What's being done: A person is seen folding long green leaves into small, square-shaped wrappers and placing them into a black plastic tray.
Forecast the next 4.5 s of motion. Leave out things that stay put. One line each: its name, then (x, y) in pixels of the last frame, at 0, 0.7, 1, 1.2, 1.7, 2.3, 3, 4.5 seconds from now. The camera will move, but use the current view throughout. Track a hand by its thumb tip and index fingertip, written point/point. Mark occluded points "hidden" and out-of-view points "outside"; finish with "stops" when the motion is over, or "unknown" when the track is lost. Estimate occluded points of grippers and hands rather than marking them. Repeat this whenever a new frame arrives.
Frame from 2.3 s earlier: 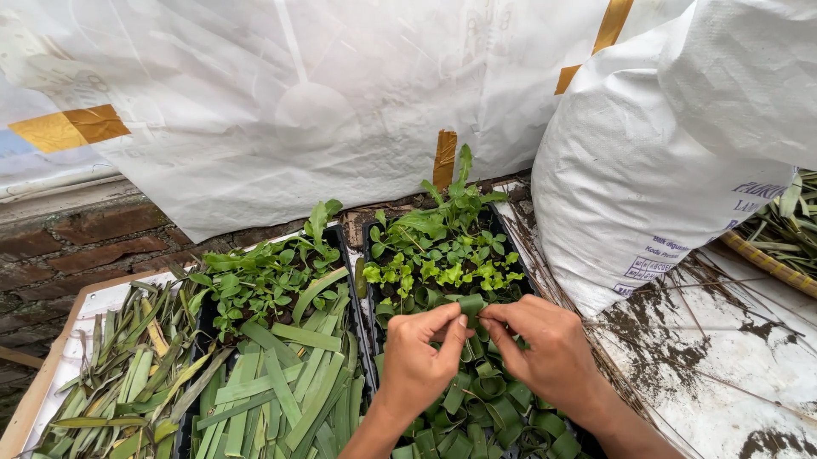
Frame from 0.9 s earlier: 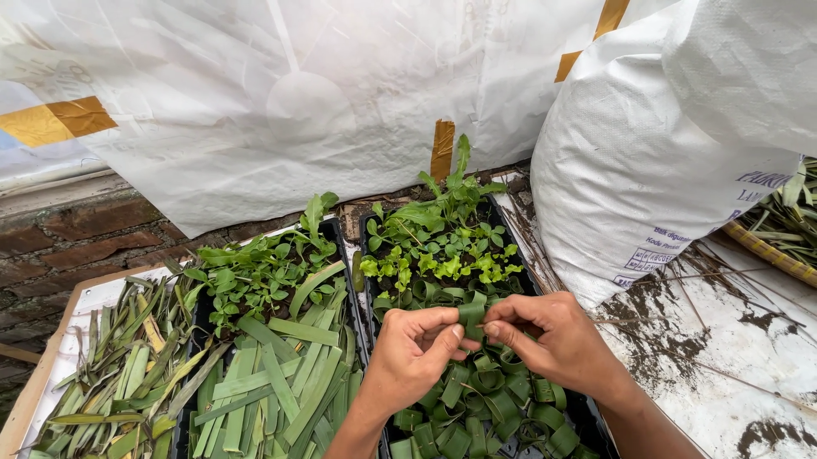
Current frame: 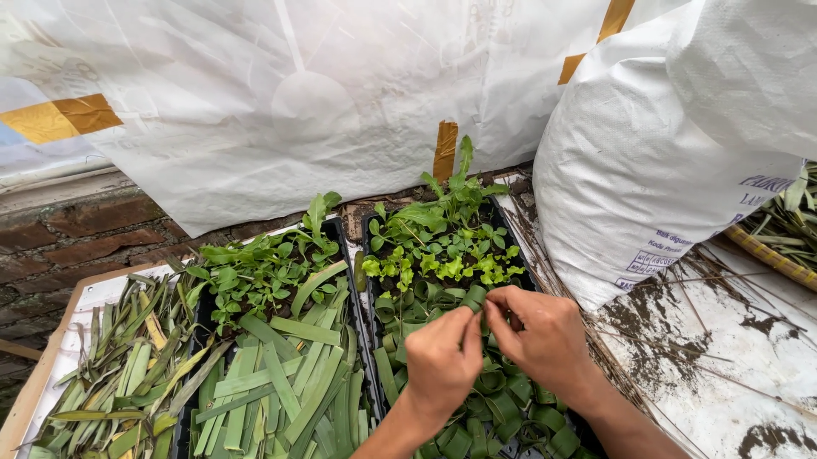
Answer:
dark green leaf strip rolled into a ring: (475, 298) (454, 296) hidden hidden hidden hidden hidden hidden
pale green leaf strip: hidden hidden hidden hidden hidden (314, 394) (296, 339) (473, 318)
short thin wooden pin: (485, 306) (520, 285) (537, 275) (538, 279) (530, 283) (517, 292) hidden hidden
left hand: (478, 315)/(481, 308) (451, 310)/(460, 303) (468, 336)/(474, 312) (453, 322)/(469, 306) (344, 421)/(304, 436) (331, 387)/(323, 392) (285, 316)/(278, 319) (455, 327)/(475, 323)
right hand: (488, 306)/(486, 303) (526, 289)/(512, 295) (538, 283)/(538, 280) (542, 288)/(540, 288) (543, 288)/(529, 286) (529, 297)/(516, 290) (510, 323)/(511, 302) (487, 333)/(477, 334)

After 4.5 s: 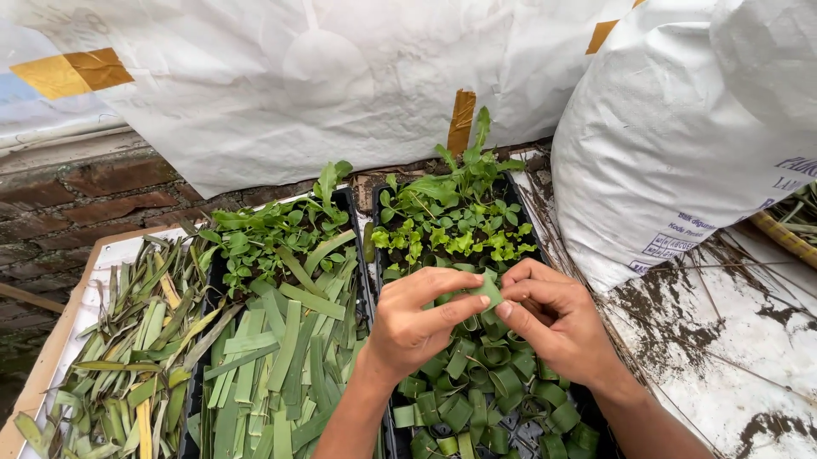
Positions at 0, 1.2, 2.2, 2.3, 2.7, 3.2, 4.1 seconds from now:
pale green leaf strip: (484, 292) (503, 288) (505, 300) (506, 301) (506, 296) (486, 282) (495, 290)
left hand: (466, 299)/(487, 297) (496, 302)/(501, 293) (493, 300)/(505, 297) (495, 300)/(508, 299) (515, 319)/(519, 295) (494, 298)/(496, 280) (495, 302)/(498, 302)
right hand: (497, 308)/(487, 308) (513, 295)/(507, 296) (513, 310)/(506, 295) (512, 310)/(506, 295) (515, 312)/(512, 301) (527, 309)/(520, 309) (511, 311)/(510, 305)

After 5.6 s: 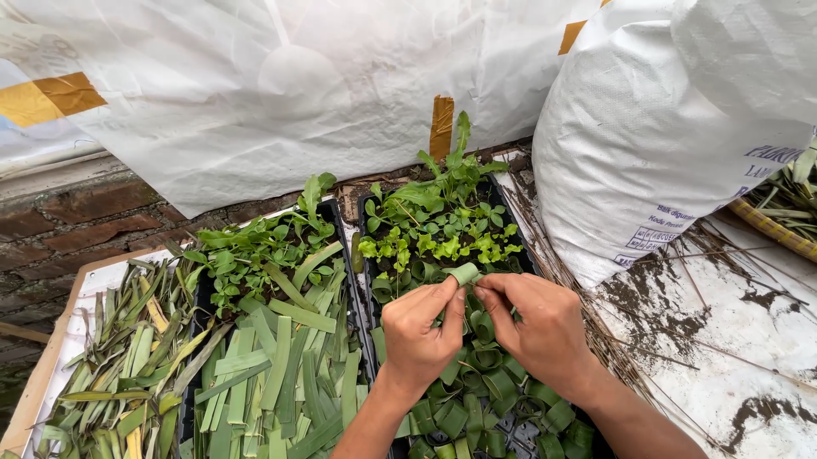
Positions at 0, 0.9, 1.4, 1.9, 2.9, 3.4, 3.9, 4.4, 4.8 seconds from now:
pale green leaf strip: (465, 274) (466, 282) (465, 287) (471, 304) (470, 310) (465, 298) (469, 292) (469, 276) (468, 279)
short thin wooden pin: (474, 286) (475, 291) (477, 293) (482, 307) (480, 314) (476, 301) (478, 306) (481, 282) (480, 288)
left hand: (459, 290)/(463, 283) (458, 291)/(463, 286) (454, 294)/(463, 294) (462, 309)/(467, 305) (464, 316)/(473, 310) (458, 304)/(466, 302) (468, 309)/(473, 302) (471, 291)/(477, 299) (468, 294)/(471, 274)
right hand: (481, 292)/(481, 284) (482, 292)/(480, 288) (481, 295)/(481, 291) (482, 306)/(486, 314) (478, 314)/(488, 334) (479, 309)/(479, 305) (480, 309)/(478, 304) (487, 286)/(480, 280) (484, 289)/(486, 293)

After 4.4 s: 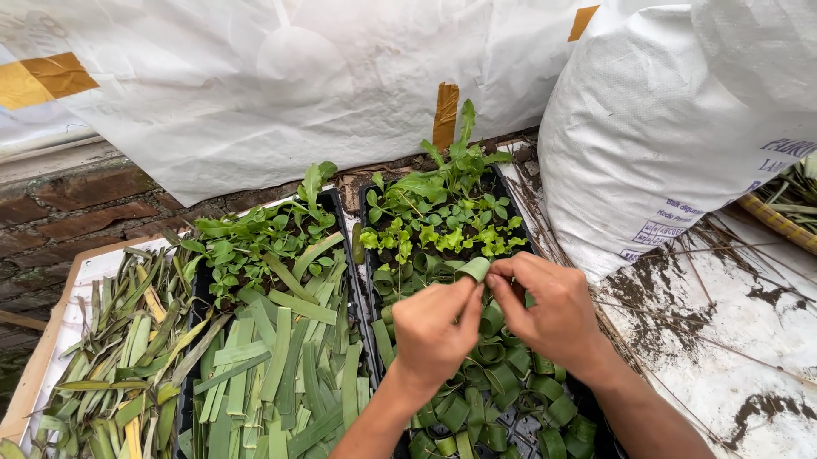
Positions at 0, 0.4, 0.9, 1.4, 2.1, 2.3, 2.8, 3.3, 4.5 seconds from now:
pale green leaf strip: (475, 269) (474, 273) (468, 275) (477, 283) (490, 297) hidden hidden hidden hidden
short thin wooden pin: (488, 275) (487, 282) (483, 279) (494, 279) (564, 242) (585, 231) (547, 248) (545, 252) (533, 254)
left hand: (478, 285)/(484, 293) (475, 288)/(478, 268) (477, 290)/(476, 282) (484, 298)/(479, 290) (456, 289)/(460, 255) (423, 281)/(430, 249) (333, 381)/(295, 406) (302, 366)/(291, 358) (302, 397)/(315, 382)
right hand: (493, 279)/(486, 274) (491, 283)/(492, 287) (486, 281)/(486, 277) (495, 278)/(494, 289) (596, 238)/(589, 247) (598, 237)/(578, 231) (554, 257)/(545, 245) (551, 258)/(545, 247) (540, 261)/(532, 249)

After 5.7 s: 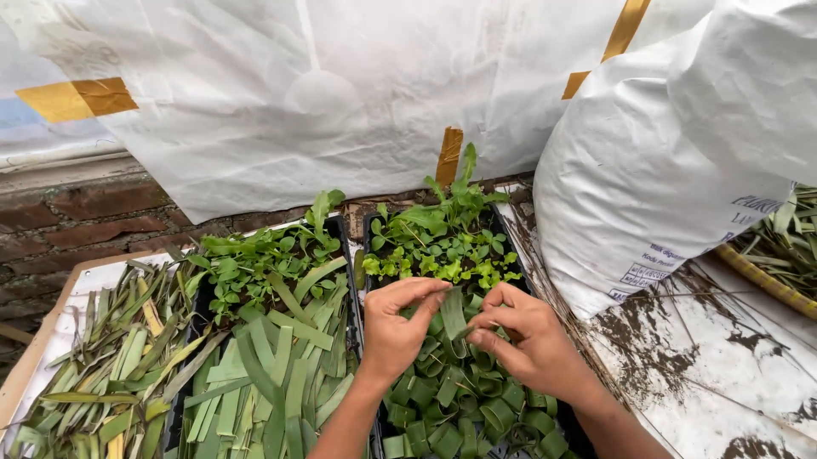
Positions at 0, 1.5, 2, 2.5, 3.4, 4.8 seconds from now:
dark green leaf strip: (453, 314) (480, 306) (473, 305) (462, 299) (470, 305) (461, 298)
short thin wooden pin: (470, 328) hidden hidden (484, 309) (480, 313) hidden
left hand: (444, 293)/(450, 285) (480, 323)/(474, 308) (482, 324)/(483, 304) (470, 314)/(472, 296) (467, 315)/(471, 309) (457, 306)/(461, 300)
right hand: (468, 337)/(463, 332) (483, 318)/(485, 328) (481, 316)/(483, 323) (492, 320)/(493, 320) (477, 320)/(475, 326) (475, 318)/(469, 325)

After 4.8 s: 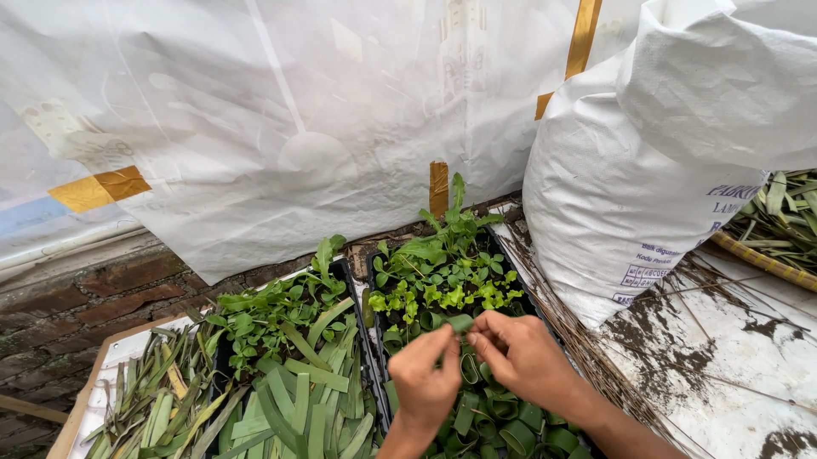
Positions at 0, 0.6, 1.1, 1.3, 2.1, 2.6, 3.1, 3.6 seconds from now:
dark green leaf strip: (460, 324) (418, 308) (428, 310) (432, 312) (435, 315) (439, 315) (437, 311) (420, 307)
long thin brown stick: hidden hidden hidden hidden (668, 368) (653, 405) (590, 407) hidden
left hand: (456, 333)/(459, 326) (421, 318)/(418, 303) (429, 321)/(431, 306) (432, 323)/(434, 308) (437, 326)/(438, 311) (439, 327)/(439, 309) (442, 322)/(441, 304) (426, 317)/(426, 301)
right hand: (475, 342)/(471, 349) (601, 352)/(601, 361) (608, 355)/(613, 364) (615, 358)/(610, 343) (665, 359)/(664, 369) (641, 389)/(617, 361) (619, 433)/(601, 415) (655, 392)/(635, 373)

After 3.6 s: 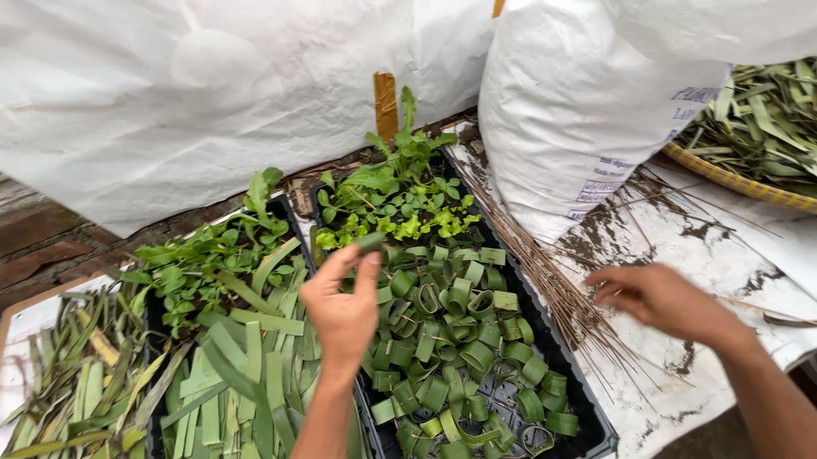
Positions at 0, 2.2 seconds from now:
right hand: (604, 301)/(586, 286) (633, 56)/(582, 68)

